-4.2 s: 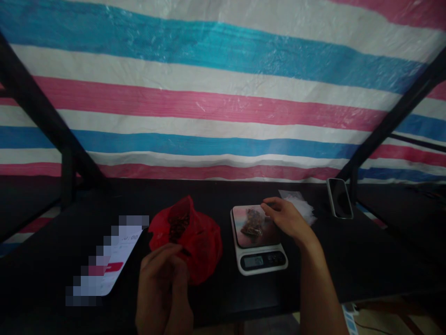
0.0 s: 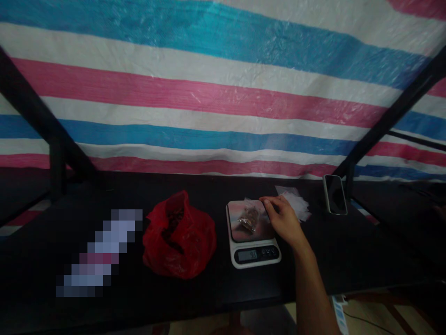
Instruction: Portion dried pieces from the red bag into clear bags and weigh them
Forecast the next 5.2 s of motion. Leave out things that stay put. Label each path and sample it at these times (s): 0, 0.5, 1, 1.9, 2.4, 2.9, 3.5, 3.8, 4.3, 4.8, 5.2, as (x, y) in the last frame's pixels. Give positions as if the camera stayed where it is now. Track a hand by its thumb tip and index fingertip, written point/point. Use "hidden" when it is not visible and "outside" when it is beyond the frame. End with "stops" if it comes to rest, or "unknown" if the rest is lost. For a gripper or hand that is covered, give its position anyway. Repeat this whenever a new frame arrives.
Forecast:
small clear bag of dried pieces: (250, 218) (250, 218) (233, 222) (122, 241) (106, 245) (138, 239) (161, 225) (164, 229) (129, 233) (84, 241) (89, 247)
red plastic bag: (179, 237) (179, 237) (179, 237) (185, 246) stops
small clear scoop cup: hidden hidden hidden hidden (157, 223) (138, 223) (164, 214) (174, 217) (172, 203) (162, 227) (157, 224)
right hand: (264, 200)/(257, 200) (260, 197)/(255, 199) (243, 206)/(243, 210) (191, 229)/(184, 224) (172, 222)/(174, 220) (162, 223)/(170, 214) (182, 216)/(194, 209) (184, 224)/(184, 215) (188, 213)/(183, 202) (172, 230)/(166, 228) (171, 224)/(169, 223)

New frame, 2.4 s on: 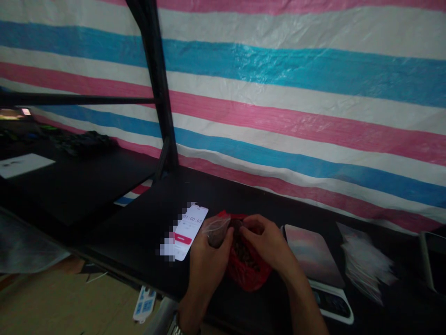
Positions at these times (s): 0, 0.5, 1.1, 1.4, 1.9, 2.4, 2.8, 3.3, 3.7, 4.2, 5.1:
small clear bag of dried pieces: (217, 232) (234, 234) (256, 230) (253, 233) (240, 229) (213, 224) (213, 230) (239, 229) (242, 228) (245, 229) (353, 255)
small clear scoop cup: (237, 224) (250, 224) (276, 225) (276, 229) (272, 215) (236, 229) (237, 225) (258, 214) (256, 213) (260, 218) (268, 230)
left hand: (229, 227)/(224, 217) (236, 229)/(237, 228) (253, 232)/(252, 212) (249, 234)/(251, 222) (241, 225)/(235, 214) (217, 217)/(215, 213) (215, 219)/(213, 217) (243, 227)/(238, 218) (244, 228)/(238, 216) (245, 233)/(235, 213) (227, 226)/(225, 213)
right hand: (240, 226)/(240, 225) (252, 227)/(252, 220) (273, 228)/(275, 223) (266, 234)/(267, 227) (266, 225)/(266, 214) (237, 233)/(231, 228) (240, 227)/(237, 226) (259, 217)/(260, 208) (258, 222)/(257, 207) (249, 236)/(245, 233) (270, 247)/(257, 235)

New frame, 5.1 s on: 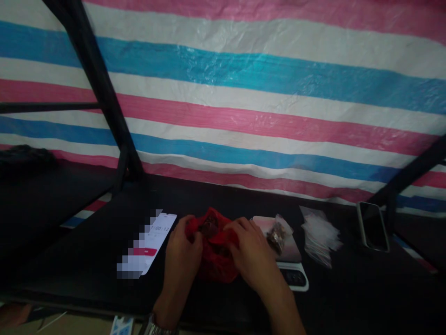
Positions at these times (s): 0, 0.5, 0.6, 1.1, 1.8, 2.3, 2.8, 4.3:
small clear bag of dried pieces: (277, 235) (277, 235) (277, 235) (277, 235) (248, 228) (201, 237) (208, 238) (279, 236)
red plastic bag: (215, 246) (218, 238) (219, 236) (214, 234) (214, 234) (213, 240) (214, 236) (215, 233)
left hand: (194, 230)/(193, 217) (188, 231)/(189, 215) (197, 236)/(202, 219) (200, 242)/(209, 242) (250, 253)/(231, 219) (218, 228)/(218, 246) (220, 230)/(224, 243) (220, 235)/(210, 219)
right hand: (236, 242)/(223, 233) (250, 228)/(242, 219) (259, 226)/(254, 210) (293, 220)/(288, 217) (260, 218)/(260, 227) (215, 206)/(210, 210) (222, 205)/(218, 209) (289, 222)/(288, 227)

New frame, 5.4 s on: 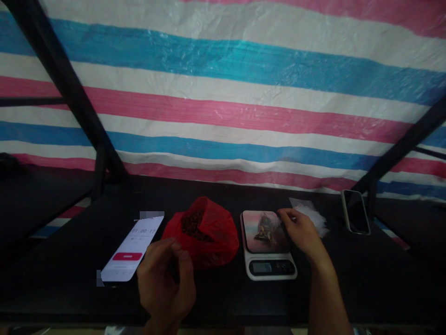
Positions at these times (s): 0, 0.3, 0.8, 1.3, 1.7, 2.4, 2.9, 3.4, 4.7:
small clear bag of dried pieces: (267, 229) (266, 230) (193, 244) (184, 232) (171, 234) (179, 235) (191, 237) (188, 236) (226, 222)
red plastic bag: (203, 234) (203, 234) (203, 234) (205, 242) (197, 241) (188, 243) stops
small clear scoop cup: hidden hidden hidden hidden hidden (203, 218) (197, 226) (194, 225) hidden
right hand: (279, 210)/(275, 213) (273, 214)/(270, 220) (194, 235)/(193, 240) (212, 227)/(212, 220) (212, 225)/(202, 218) (208, 221)/(200, 209) (206, 227)/(180, 225) (202, 227)/(182, 222) (236, 217)/(237, 205)

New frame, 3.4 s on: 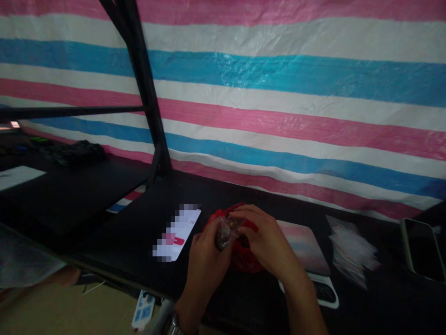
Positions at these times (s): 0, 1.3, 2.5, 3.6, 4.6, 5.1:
small clear bag of dried pieces: (224, 233) (268, 227) (296, 240) (264, 241) (246, 244) (245, 246)
left hand: (229, 234)/(228, 223) (258, 248)/(250, 223) (232, 244)/(238, 239) (262, 250)/(255, 230) (239, 236)/(244, 240) (239, 236)/(242, 237)
right hand: (242, 227)/(226, 218) (281, 224)/(279, 212) (314, 226)/(309, 225) (276, 231)/(272, 236) (244, 228)/(240, 222) (246, 230)/(241, 224)

